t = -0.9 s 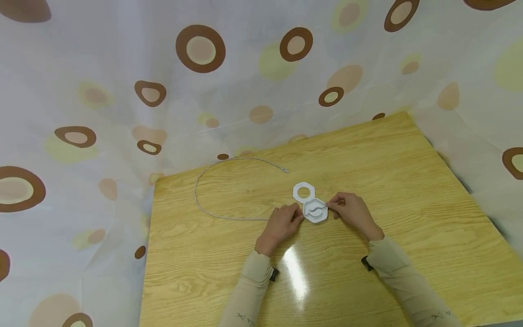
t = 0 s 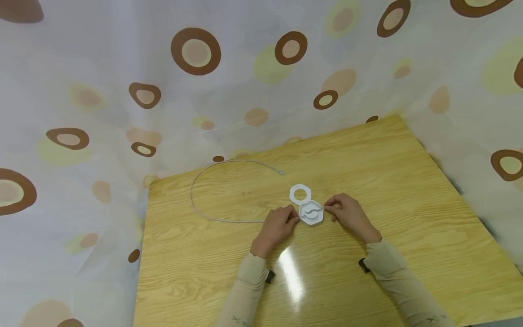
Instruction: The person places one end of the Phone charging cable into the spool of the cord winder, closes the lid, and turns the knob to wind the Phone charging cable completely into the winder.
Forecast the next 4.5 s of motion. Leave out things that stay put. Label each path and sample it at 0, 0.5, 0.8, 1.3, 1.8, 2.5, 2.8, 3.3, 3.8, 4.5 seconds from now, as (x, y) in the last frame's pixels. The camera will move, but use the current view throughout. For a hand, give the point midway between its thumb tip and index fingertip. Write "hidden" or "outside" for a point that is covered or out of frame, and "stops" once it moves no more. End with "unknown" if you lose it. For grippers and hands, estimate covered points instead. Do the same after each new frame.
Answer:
left hand: (303, 216) (302, 215) (302, 214) (295, 200) (297, 199) (297, 197) (298, 197) (298, 197) (299, 198) (301, 201)
right hand: (329, 205) (329, 206) (330, 204) (331, 191) (324, 189) (321, 189) (321, 189) (322, 188) (323, 188) (327, 190)

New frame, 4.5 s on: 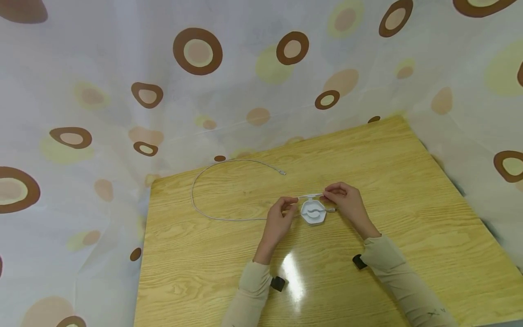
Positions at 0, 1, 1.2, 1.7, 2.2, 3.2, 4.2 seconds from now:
left hand: (302, 201) (306, 209) (306, 210) (309, 211) (309, 213) (308, 214) (320, 205)
right hand: (328, 190) (328, 197) (328, 197) (328, 199) (327, 201) (328, 201) (330, 206)

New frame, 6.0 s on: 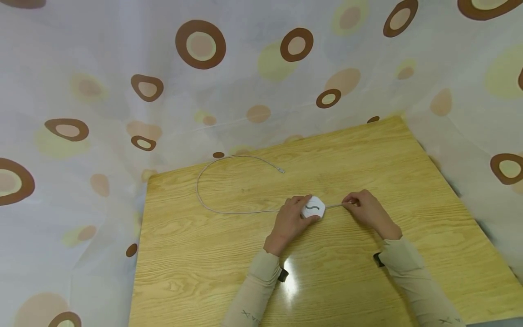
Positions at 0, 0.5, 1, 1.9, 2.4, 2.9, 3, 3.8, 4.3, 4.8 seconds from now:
gray phone charging cable: (226, 213) (227, 213) (228, 214) (247, 214) (248, 214) (254, 213) (259, 213) (268, 212) (271, 213) (281, 212)
right hand: (345, 203) (344, 202) (328, 205) (349, 201) (331, 204) (334, 204) (337, 203) (329, 206) (332, 205) (348, 201)

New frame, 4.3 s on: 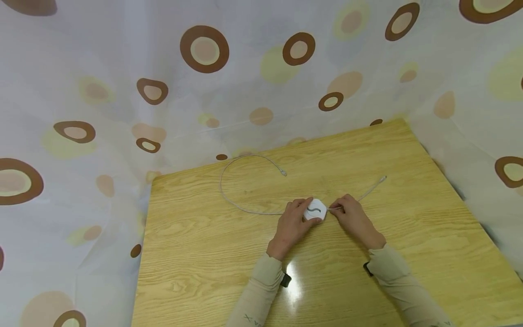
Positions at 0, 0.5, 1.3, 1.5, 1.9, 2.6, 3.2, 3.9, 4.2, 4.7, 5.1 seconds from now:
gray phone charging cable: (273, 214) (283, 214) (284, 214) (285, 214) (298, 213) (302, 213) (312, 210) stops
right hand: (334, 207) (351, 203) (331, 207) (335, 207) (343, 205) (336, 208) (345, 208) (336, 209) (343, 208) (333, 209) (339, 208)

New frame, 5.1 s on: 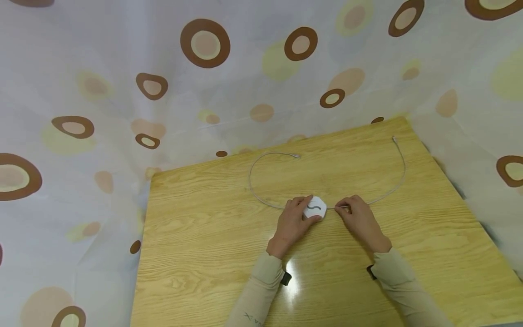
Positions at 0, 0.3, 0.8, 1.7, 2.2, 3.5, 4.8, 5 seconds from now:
white hexagonal cord winder with hinged lid: (315, 208) (314, 208) (315, 208) (315, 207) (313, 208) (311, 203) (302, 202) (301, 198)
gray phone charging cable: (315, 208) (314, 208) (314, 208) (315, 207) (313, 207) (311, 202) (294, 197) (295, 192)
right hand: (339, 206) (339, 206) (336, 207) (333, 206) (316, 207) (310, 200) (302, 199) (302, 195)

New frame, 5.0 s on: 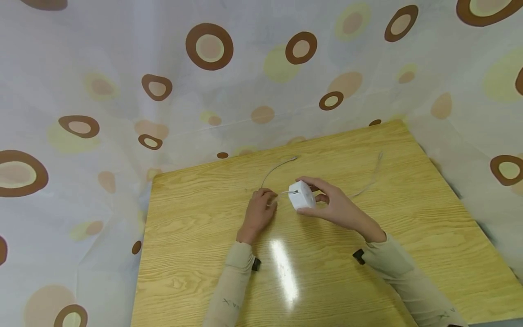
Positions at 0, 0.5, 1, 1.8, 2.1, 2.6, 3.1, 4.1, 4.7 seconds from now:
white hexagonal cord winder with hinged lid: (302, 197) (302, 175) (310, 158) (307, 151) (311, 144) (312, 139) (311, 137) (314, 145) (314, 151)
gray phone charging cable: (295, 192) (297, 161) (302, 142) (301, 133) (303, 128) (302, 124) (301, 123) (297, 131) (296, 135)
left hand: (282, 197) (283, 194) (287, 193) (288, 191) (288, 192) (292, 190) (295, 188) (288, 181) (283, 179)
right hand: (303, 194) (306, 170) (313, 153) (312, 148) (315, 140) (316, 134) (315, 132) (319, 140) (318, 145)

